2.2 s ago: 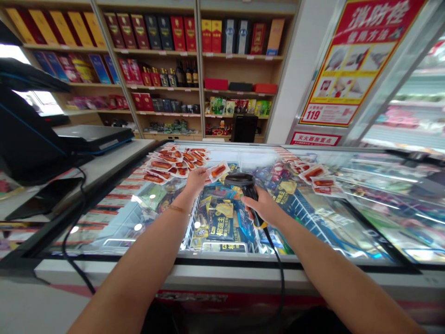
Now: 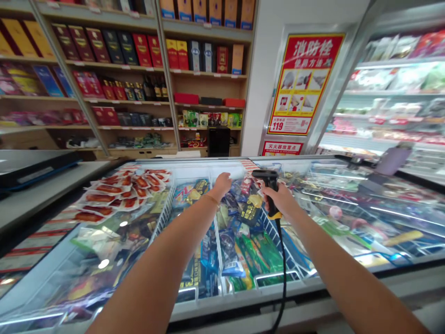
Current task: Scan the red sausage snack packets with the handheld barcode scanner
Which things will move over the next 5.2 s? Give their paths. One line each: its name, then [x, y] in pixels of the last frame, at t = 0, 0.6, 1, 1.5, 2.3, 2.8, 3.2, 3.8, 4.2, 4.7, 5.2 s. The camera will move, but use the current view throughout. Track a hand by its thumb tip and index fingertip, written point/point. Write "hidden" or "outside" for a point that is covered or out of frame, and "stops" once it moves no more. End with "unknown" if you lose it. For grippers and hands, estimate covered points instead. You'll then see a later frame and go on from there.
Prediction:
black and yellow handheld barcode scanner: [270, 187] [207, 216] [210, 217] [213, 215] [216, 213] [214, 216] [206, 221] [188, 233] [190, 230] [251, 196] [294, 189]
red sausage snack packet: hidden hidden hidden hidden [162, 190] [176, 210] [176, 206] [173, 196] [174, 197] [214, 190] [261, 175]
left hand: [234, 173]/[231, 171] [144, 197]/[146, 193] [142, 198]/[148, 192] [135, 194]/[141, 195] [164, 203]/[164, 205] [169, 205]/[164, 208] [168, 210]/[168, 211] [161, 197]/[163, 197] [162, 199]/[165, 198] [204, 191]/[207, 191] [256, 175]/[256, 171]
right hand: [259, 188]/[265, 189] [195, 219]/[204, 215] [200, 220]/[207, 216] [203, 217]/[209, 214] [205, 214]/[211, 211] [203, 217]/[210, 213] [195, 226]/[202, 221] [177, 248]/[184, 238] [179, 246]/[186, 236] [241, 199]/[247, 197] [284, 189]/[289, 190]

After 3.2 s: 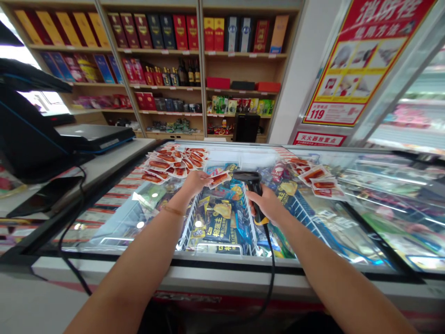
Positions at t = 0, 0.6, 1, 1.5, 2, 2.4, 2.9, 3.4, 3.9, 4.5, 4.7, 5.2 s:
black and yellow handheld barcode scanner: [253, 190] [240, 196] [241, 194] [301, 172] [349, 172] [311, 171] [261, 183] [265, 185] [264, 186] [252, 191] [247, 193] [242, 195]
red sausage snack packet: [218, 178] [216, 168] [218, 169] [254, 168] [302, 160] hidden hidden hidden hidden hidden hidden hidden
red sausage snack packet: hidden hidden hidden hidden hidden hidden hidden [217, 173] [223, 181] [221, 179] [216, 171] [218, 171]
left hand: [212, 180]/[211, 181] [207, 168]/[208, 169] [208, 169]/[209, 170] [245, 167]/[246, 169] [298, 158]/[297, 155] [254, 164]/[254, 158] [200, 169]/[203, 172] [223, 186]/[225, 186] [214, 175]/[210, 166] [216, 177]/[213, 176] [210, 170]/[209, 170] unknown
right hand: [245, 192]/[248, 190] [232, 206]/[234, 200] [233, 205]/[237, 199] [290, 174]/[295, 174] [336, 171]/[342, 173] [300, 171]/[304, 172] [252, 185]/[256, 184] [256, 186]/[260, 185] [255, 187]/[258, 185] [245, 197]/[249, 195] [239, 202]/[244, 200] [236, 209]/[238, 204]

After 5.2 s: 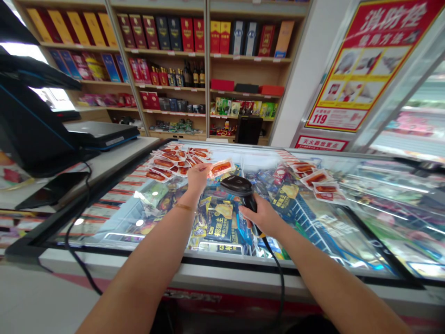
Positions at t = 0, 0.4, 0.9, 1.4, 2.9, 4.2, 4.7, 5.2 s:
black and yellow handheld barcode scanner: [245, 196] [251, 191] [330, 176] [357, 181] [266, 185] [258, 191] [243, 196] [247, 191]
red sausage snack packet: [221, 171] [222, 170] [273, 163] [307, 165] hidden hidden hidden hidden
right hand: [239, 209]/[242, 204] [245, 200]/[248, 197] [317, 177]/[322, 178] [342, 180]/[347, 182] [258, 185]/[261, 185] [248, 194]/[252, 192] [238, 208]/[238, 202] [242, 202]/[245, 198]

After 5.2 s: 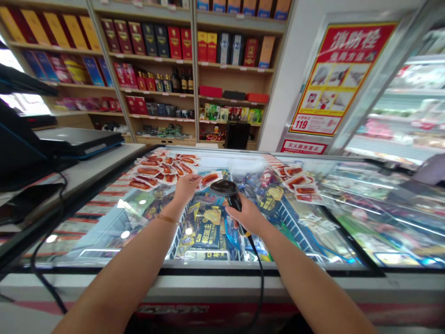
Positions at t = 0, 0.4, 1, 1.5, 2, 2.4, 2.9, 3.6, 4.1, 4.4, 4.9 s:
black and yellow handheld barcode scanner: [232, 198] [289, 186] [336, 193] [268, 182] [250, 194] [250, 193] [246, 197] [235, 202] [232, 200] stops
red sausage snack packet: [210, 178] [247, 174] [297, 169] [293, 172] stops
red sausage snack packet: hidden hidden hidden hidden [181, 172] [215, 196] [212, 193] [205, 177] stops
left hand: [202, 179]/[202, 177] [242, 174]/[240, 174] [295, 173]/[290, 169] [208, 175]/[208, 169] [186, 177]/[188, 180] [212, 177]/[210, 179] [203, 187]/[200, 191] [200, 175]/[198, 176] stops
right hand: [227, 208]/[229, 204] [280, 188]/[283, 187] [324, 193]/[329, 194] [259, 182]/[263, 182] [242, 195]/[245, 193] [242, 194]/[245, 193] [238, 197]/[241, 196] [227, 208]/[232, 206] [226, 209]/[231, 206] [224, 211]/[229, 208] [223, 213]/[227, 210]

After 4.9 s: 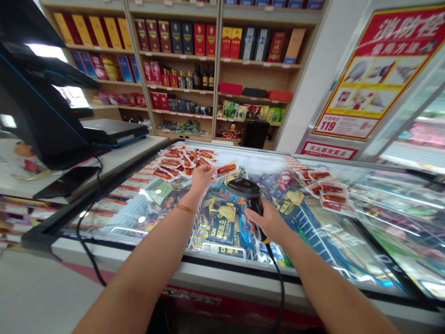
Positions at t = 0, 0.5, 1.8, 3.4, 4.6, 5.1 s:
black and yellow handheld barcode scanner: [251, 198] [255, 195] [316, 184] [273, 194] [251, 199] [254, 197]
red sausage snack packet: [225, 170] [227, 170] hidden [297, 194] stops
left hand: [218, 168]/[216, 171] [221, 170]/[218, 173] [249, 169]/[248, 164] unknown
right hand: [244, 209]/[247, 207] [249, 204]/[252, 202] [303, 182]/[308, 185] [265, 193]/[268, 193] [246, 213]/[247, 207] [249, 209]/[251, 205]

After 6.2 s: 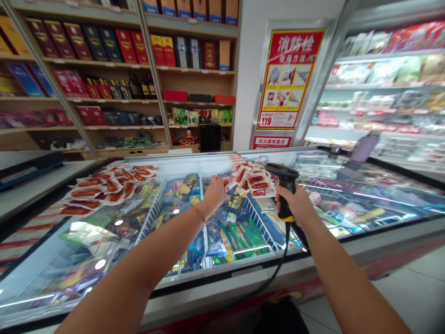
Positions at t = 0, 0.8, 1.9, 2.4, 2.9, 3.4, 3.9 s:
black and yellow handheld barcode scanner: [285, 186] [294, 185] [194, 196] [198, 198] [191, 205] [180, 209] [176, 213]
red sausage snack packet: hidden hidden hidden [169, 195] [161, 203] [157, 193] [160, 200]
left hand: [224, 196]/[223, 183] [256, 174]/[258, 169] [110, 191]/[116, 193] [172, 197]/[171, 198] [151, 204]/[149, 204] [144, 192]/[146, 190] [149, 199]/[152, 197]
right hand: [274, 186]/[280, 189] [284, 185]/[288, 186] [184, 197]/[192, 197] [188, 197]/[195, 197] [180, 207]/[188, 204] [169, 214]/[179, 210] [166, 219]/[175, 215]

